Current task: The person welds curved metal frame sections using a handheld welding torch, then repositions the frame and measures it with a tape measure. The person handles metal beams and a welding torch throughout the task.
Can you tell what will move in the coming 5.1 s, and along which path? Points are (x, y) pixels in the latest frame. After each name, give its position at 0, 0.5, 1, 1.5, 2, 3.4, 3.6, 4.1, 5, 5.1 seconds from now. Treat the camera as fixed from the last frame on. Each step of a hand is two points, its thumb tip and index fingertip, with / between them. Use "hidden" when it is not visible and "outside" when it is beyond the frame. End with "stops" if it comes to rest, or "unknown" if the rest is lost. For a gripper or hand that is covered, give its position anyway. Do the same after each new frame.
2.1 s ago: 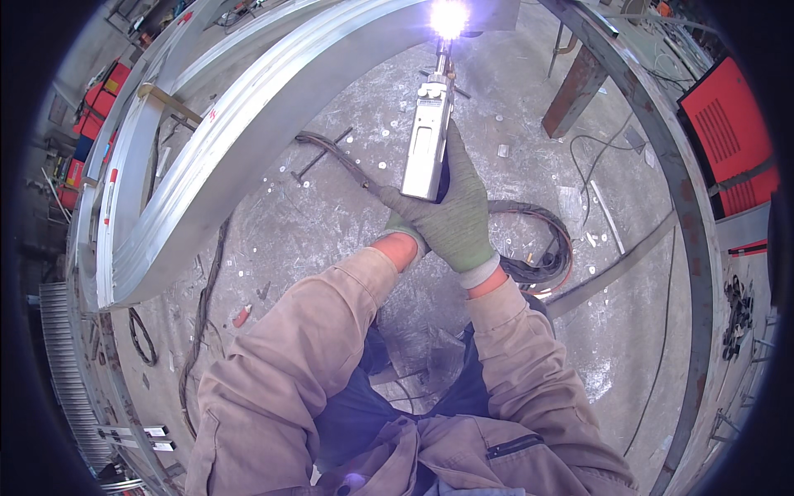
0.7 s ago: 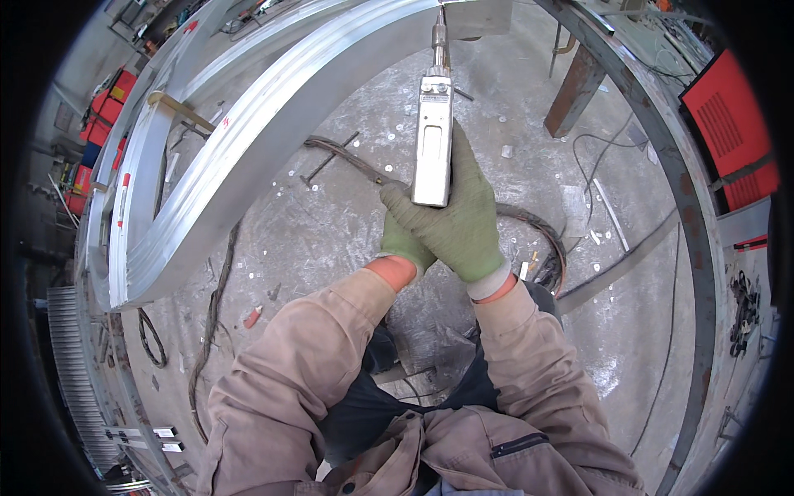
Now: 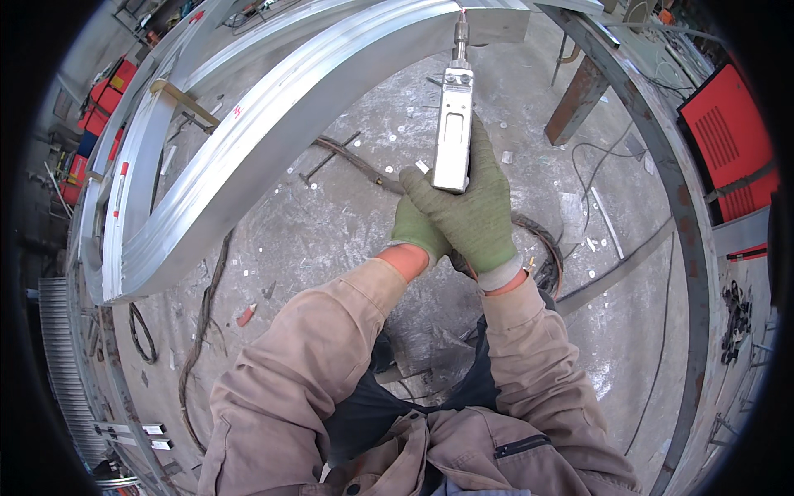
silver handheld welding torch: (455, 122) (459, 120) (462, 121) (452, 122) (451, 126) (467, 159) (472, 146) (468, 128) stops
left hand: (463, 211)/(458, 185) (470, 208)/(464, 182) (468, 203)/(461, 180) (462, 192)/(459, 180) (457, 189)/(461, 180) (462, 251)/(464, 234) (465, 228)/(467, 207) (469, 210)/(463, 188) stops
right hand: (400, 177)/(465, 114) (404, 173)/(471, 115) (405, 173)/(469, 113) (401, 174)/(462, 113) (404, 178)/(466, 122) (426, 199)/(469, 157) (422, 204)/(476, 140) (417, 188)/(473, 120) (417, 177)/(471, 115) (418, 176)/(471, 114)

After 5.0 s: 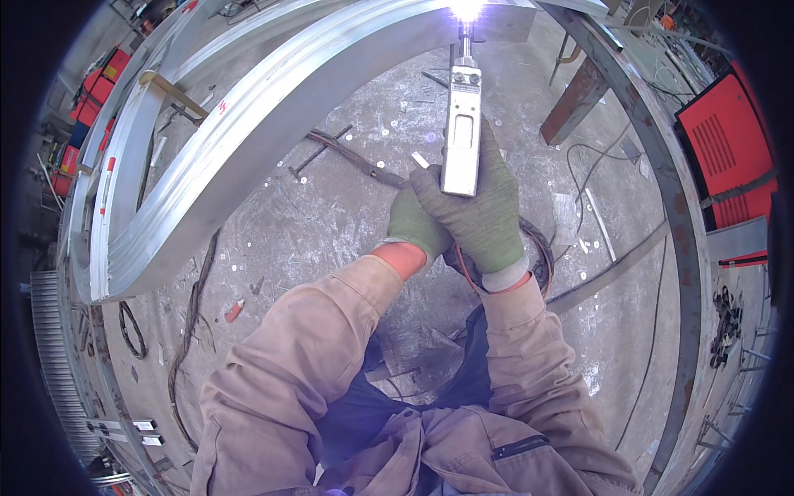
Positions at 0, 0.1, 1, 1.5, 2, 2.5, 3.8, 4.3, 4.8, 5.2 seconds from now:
silver handheld welding torch: (463, 123) (464, 123) (461, 127) (461, 130) (461, 135) (460, 139) (468, 139) (467, 123) stops
left hand: (459, 205)/(455, 187) (458, 206)/(454, 185) (458, 209)/(448, 191) (454, 215)/(446, 196) (452, 219)/(445, 199) (450, 221)/(446, 206) (464, 217)/(457, 195) (457, 206)/(451, 185) stops

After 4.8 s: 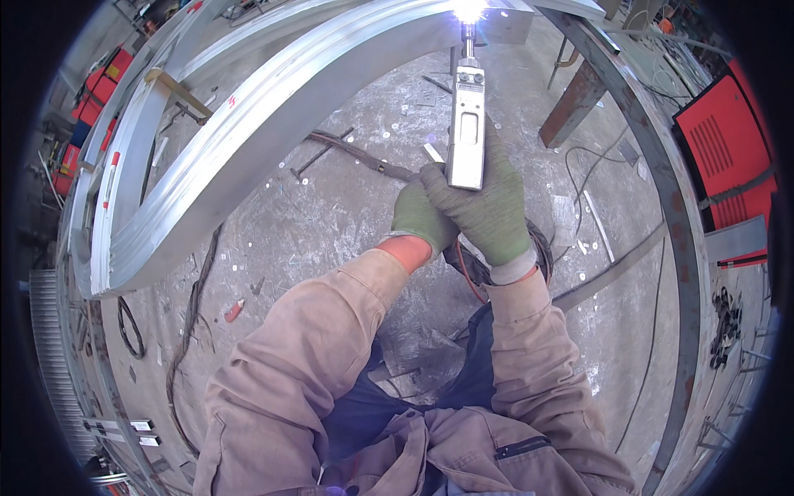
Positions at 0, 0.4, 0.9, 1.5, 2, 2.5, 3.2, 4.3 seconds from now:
silver handheld welding torch: (469, 119) (467, 119) (465, 123) (464, 131) (462, 135) (460, 138) (460, 140) (471, 128)
left hand: (459, 201)/(453, 184) (459, 199)/(453, 183) (459, 202)/(451, 187) (456, 208)/(451, 194) (453, 212)/(447, 196) (452, 214)/(445, 198) (450, 217)/(444, 202) (459, 208)/(452, 186)
right hand: (422, 174)/(473, 108) (421, 172)/(472, 107) (422, 175)/(470, 114) (423, 180)/(465, 126) (422, 185)/(464, 130) (422, 188)/(465, 131) (421, 191)/(466, 135) (427, 187)/(475, 118)

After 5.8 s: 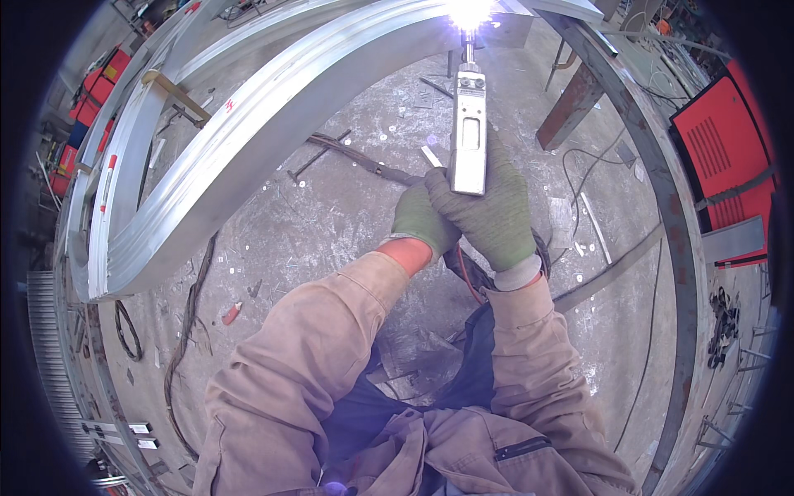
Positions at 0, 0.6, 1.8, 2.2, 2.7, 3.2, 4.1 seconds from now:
silver handheld welding torch: (470, 124) (467, 128) (463, 142) (461, 144) (461, 145) (463, 156) (462, 147)
left hand: (458, 207)/(452, 191) (458, 207)/(451, 194) (455, 216)/(445, 202) (453, 216)/(442, 205) (452, 220)/(441, 207) (456, 242)/(453, 234) (453, 221)/(446, 201)
right hand: (424, 180)/(471, 118) (424, 181)/(470, 121) (425, 191)/(468, 136) (426, 194)/(467, 137) (426, 196)/(465, 139) (433, 201)/(466, 157) (427, 199)/(470, 137)

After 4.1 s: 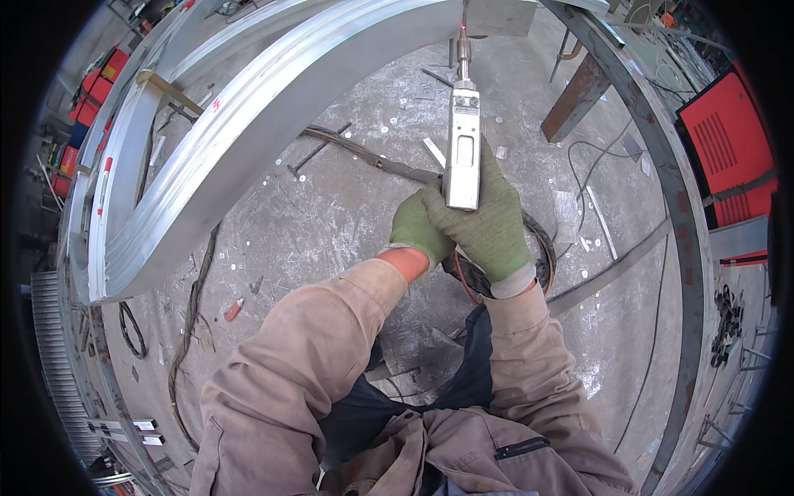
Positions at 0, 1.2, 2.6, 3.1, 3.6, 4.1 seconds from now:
silver handheld welding torch: (464, 140) (464, 139) (469, 129) (471, 122) stops
left hand: (456, 217)/(448, 196) (455, 218)/(446, 203) (460, 209)/(454, 188) stops
right hand: (426, 196)/(471, 131) (426, 193)/(467, 133) (424, 195)/(476, 118) (426, 187)/(478, 110) (427, 184)/(478, 110) (434, 173)/(469, 114)

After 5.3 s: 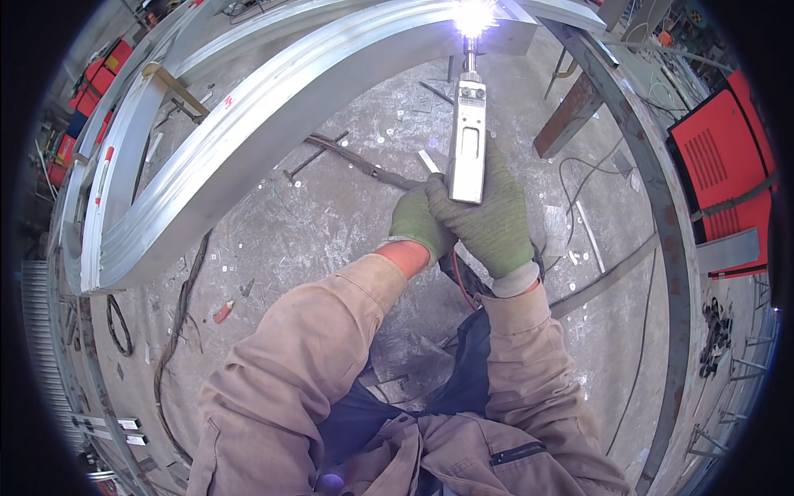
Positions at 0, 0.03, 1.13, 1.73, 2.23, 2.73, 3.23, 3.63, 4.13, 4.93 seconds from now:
silver handheld welding torch: (469, 133) (469, 132) (463, 137) (468, 151) (460, 150) (461, 151) (470, 155) (470, 171) (469, 150) (476, 144)
left hand: (457, 213)/(446, 195) (457, 213)/(447, 195) (451, 209)/(445, 194) (457, 216)/(447, 203) (450, 217)/(442, 209) (450, 220)/(441, 207) (451, 243)/(446, 230) (455, 245)/(448, 227) (454, 225)/(450, 206) (457, 223)/(449, 204)
right hand: (428, 187)/(472, 128) (428, 187)/(473, 129) (426, 183)/(462, 136) (429, 194)/(465, 141) (425, 198)/(462, 144) (426, 197)/(461, 148) (436, 197)/(461, 161) (432, 223)/(469, 166) (429, 203)/(470, 142) (434, 195)/(473, 137)

